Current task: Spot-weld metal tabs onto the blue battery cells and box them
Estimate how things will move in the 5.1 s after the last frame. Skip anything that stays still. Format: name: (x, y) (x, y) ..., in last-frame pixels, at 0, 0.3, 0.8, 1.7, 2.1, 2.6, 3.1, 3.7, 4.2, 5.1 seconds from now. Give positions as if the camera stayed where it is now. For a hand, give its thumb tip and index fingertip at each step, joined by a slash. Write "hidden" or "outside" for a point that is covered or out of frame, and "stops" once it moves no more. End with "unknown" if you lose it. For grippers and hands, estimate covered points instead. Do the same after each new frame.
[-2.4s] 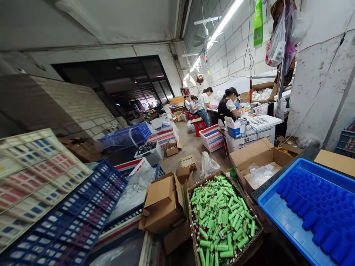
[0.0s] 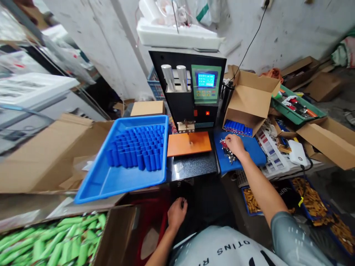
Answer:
blue battery cell: hidden hidden hidden hidden hidden hidden hidden (133, 160) (180, 141) (188, 137)
wire lead with metal tabs: hidden hidden (226, 132) (214, 150) (202, 157) (187, 164) (187, 164) (197, 160) (205, 147) (192, 135)
left hand: (185, 201)/(185, 202) (184, 200)/(185, 201) (184, 202)/(184, 203) (209, 168)/(208, 162) (199, 162)/(200, 159) (191, 165)/(189, 169) (156, 163)/(157, 162) (142, 159)/(140, 158) (186, 143)/(184, 142) (193, 140)/(193, 137)
right hand: (227, 140)/(225, 141) (222, 141)/(221, 141) (225, 133)/(226, 135) (217, 141)/(217, 144) (202, 148)/(205, 152) (189, 165)/(190, 165) (186, 163)/(190, 167) (196, 157)/(199, 161) (205, 144)/(207, 148) (193, 134)/(194, 137)

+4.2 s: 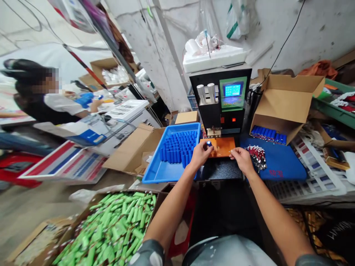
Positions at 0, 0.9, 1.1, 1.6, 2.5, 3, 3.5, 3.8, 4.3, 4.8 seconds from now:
blue battery cell: (209, 145) (215, 142) (215, 142) (215, 142) (215, 142) (215, 143) (217, 145) (216, 144) (217, 145) (216, 147)
wire lead with metal tabs: (230, 152) (218, 140) (218, 140) (217, 139) (217, 139) (218, 142) (219, 144) (219, 144) (216, 150) (220, 146)
left hand: (213, 147)/(212, 147) (219, 145)/(219, 142) (219, 145)/(219, 141) (218, 145)/(219, 141) (218, 145)/(218, 140) (219, 146)/(219, 143) (213, 151)/(215, 151) (214, 151)/(215, 154) (214, 151)/(216, 150) (218, 152)/(220, 144)
right hand: (230, 150)/(232, 153) (220, 139)/(220, 142) (218, 139)/(218, 141) (217, 139)/(217, 142) (217, 138)/(218, 141) (218, 144)/(221, 145) (218, 143)/(221, 147) (218, 144)/(221, 148) (217, 148)/(219, 151) (221, 144)/(224, 148)

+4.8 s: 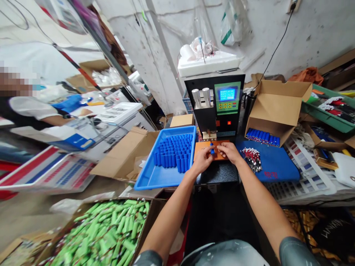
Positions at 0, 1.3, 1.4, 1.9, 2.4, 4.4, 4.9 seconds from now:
wire lead with metal tabs: (216, 149) (214, 145) (214, 144) (213, 144) (212, 143) hidden hidden
right hand: (217, 147)/(220, 151) (214, 141)/(214, 146) stops

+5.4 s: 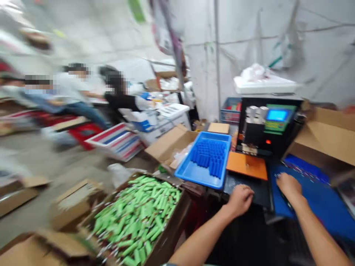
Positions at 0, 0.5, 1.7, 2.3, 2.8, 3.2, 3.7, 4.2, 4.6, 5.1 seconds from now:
blue battery cell: hidden hidden hidden hidden hidden (208, 163) (242, 159) (245, 159) stops
wire lead with metal tabs: (277, 177) hidden (252, 173) (250, 175) (248, 176) (253, 175) (260, 174) (251, 158) (249, 156) (248, 156)
left hand: (250, 196)/(253, 195) (250, 193)/(252, 191) (252, 174)/(250, 175) (221, 169)/(219, 167) (213, 172)/(208, 169) (210, 164)/(210, 161) (245, 162)/(244, 160) (248, 163)/(248, 159) stops

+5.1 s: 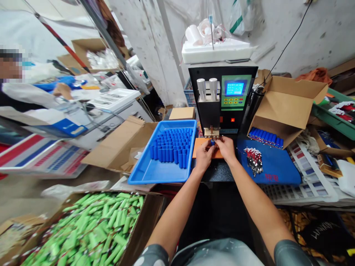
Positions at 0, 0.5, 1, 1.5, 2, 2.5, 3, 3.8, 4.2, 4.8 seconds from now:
wire lead with metal tabs: (215, 140) (215, 140) (214, 140) (215, 140) (216, 142) (217, 144) (215, 146) (217, 149) (219, 150) (219, 145)
left hand: (215, 146)/(215, 140) (215, 146)/(215, 141) (215, 146)/(215, 141) (215, 146)/(215, 141) (215, 146)/(214, 141) (218, 151)/(217, 155) (217, 150)/(216, 152) (215, 151)/(216, 147) (216, 155)/(219, 146) (216, 147)/(217, 144)
right hand: (215, 139)/(214, 141) (214, 139)/(214, 141) (214, 139)/(214, 142) (214, 139)/(215, 142) (215, 144)/(217, 146) (216, 144)/(219, 149) (215, 147)/(217, 149) (219, 145)/(221, 149) (219, 147)/(222, 150) (219, 140)/(221, 144)

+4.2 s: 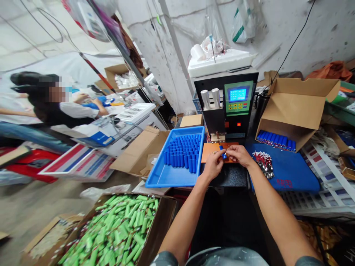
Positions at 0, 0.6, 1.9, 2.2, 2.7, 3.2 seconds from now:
wire lead with metal tabs: (226, 154) (225, 149) (222, 145) stops
left hand: (223, 159)/(226, 150) (223, 151)/(224, 148) (223, 151)/(222, 146) stops
right hand: (226, 151)/(229, 154) (225, 145)/(228, 148) (223, 142)/(226, 146) (221, 143)/(223, 146) stops

